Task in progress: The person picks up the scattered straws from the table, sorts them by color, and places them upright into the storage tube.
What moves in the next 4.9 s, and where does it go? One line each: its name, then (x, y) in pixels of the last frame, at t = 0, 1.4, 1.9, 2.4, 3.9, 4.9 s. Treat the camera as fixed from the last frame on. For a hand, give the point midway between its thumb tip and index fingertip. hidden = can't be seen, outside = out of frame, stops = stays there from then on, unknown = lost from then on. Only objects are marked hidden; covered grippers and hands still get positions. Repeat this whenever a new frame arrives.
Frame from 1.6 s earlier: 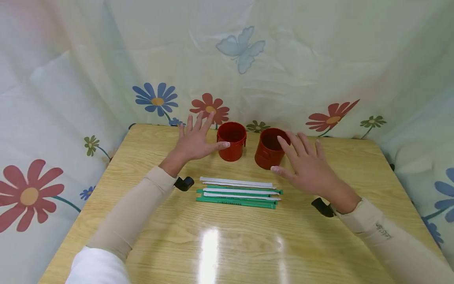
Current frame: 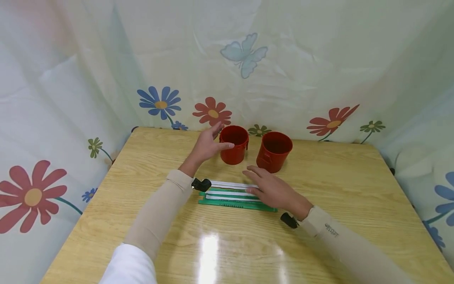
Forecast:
white wrapped straw: (238, 184) (239, 183) (260, 160) (256, 134) (234, 109) (246, 125)
right hand: (255, 182) (274, 185) (276, 174) (267, 155) (244, 128) (250, 169)

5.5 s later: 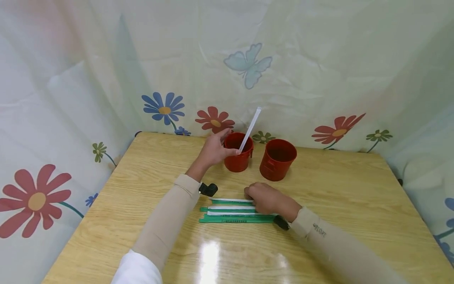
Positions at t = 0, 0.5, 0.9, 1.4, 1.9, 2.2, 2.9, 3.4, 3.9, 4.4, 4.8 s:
white wrapped straw: (246, 200) (254, 189) (262, 150) (270, 114) (254, 112) (252, 118) (251, 125) (247, 131) stops
right hand: (263, 202) (275, 194) (273, 162) (271, 129) (259, 124) (257, 130) (258, 138) (261, 143) (264, 162) (270, 188) (274, 205)

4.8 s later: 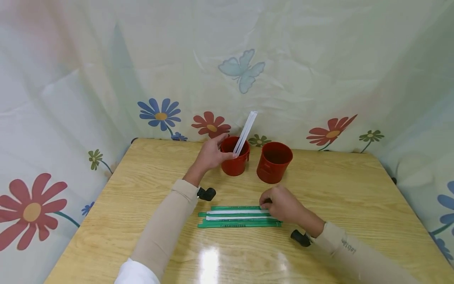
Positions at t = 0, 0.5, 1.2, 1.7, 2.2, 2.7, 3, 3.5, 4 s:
white wrapped straw: (245, 211) (246, 214) (248, 212) (253, 194) (254, 172) (257, 152) (257, 134) (256, 116) (254, 118)
right hand: (271, 207) (270, 215) (274, 214) (273, 203) (270, 188) (267, 169) (264, 155) (259, 134) (256, 136)

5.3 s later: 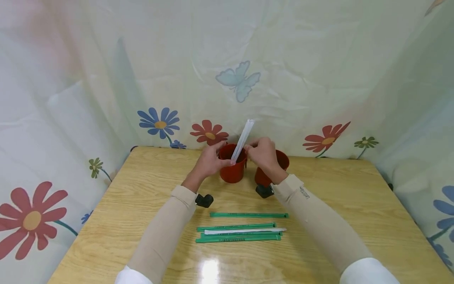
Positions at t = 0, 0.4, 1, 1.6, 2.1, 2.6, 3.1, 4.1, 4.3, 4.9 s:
white wrapped straw: (245, 231) (245, 231) (245, 231) (245, 235) (248, 225) (250, 179) (256, 142) (246, 141) stops
left hand: (240, 151) (240, 151) (240, 151) (241, 151) (241, 152) (240, 151) (240, 151) (240, 151) (240, 151) (250, 146)
right hand: (255, 148) (255, 166) (260, 224) (262, 235) (265, 227) (264, 190) (260, 154) (255, 146) (258, 155) (259, 237)

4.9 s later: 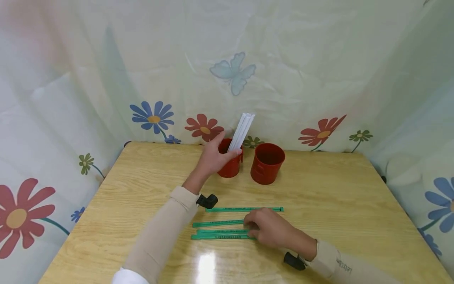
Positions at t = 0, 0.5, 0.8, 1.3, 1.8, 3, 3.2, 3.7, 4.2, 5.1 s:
green wrapped straw: (238, 232) (240, 238) (248, 238) (275, 197) hidden (267, 139) stops
green wrapped straw: (234, 237) (234, 237) (234, 237) (234, 237) (234, 237) (234, 237) (234, 237) (246, 245) (282, 210) (302, 130)
left hand: (245, 141) (274, 145) (276, 148) (278, 150) stops
right hand: (256, 232) (262, 239) (271, 237) (291, 203) unknown

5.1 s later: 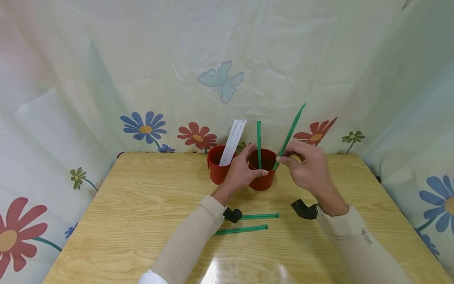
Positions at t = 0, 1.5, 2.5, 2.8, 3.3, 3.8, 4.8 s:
green wrapped straw: (289, 136) (262, 144) stops
green wrapped straw: (229, 231) (230, 231) (254, 222) (270, 195) (283, 128) (277, 120) (267, 133)
right hand: (288, 158) (259, 224) (285, 220) (286, 200) (285, 157) (281, 147) (278, 156)

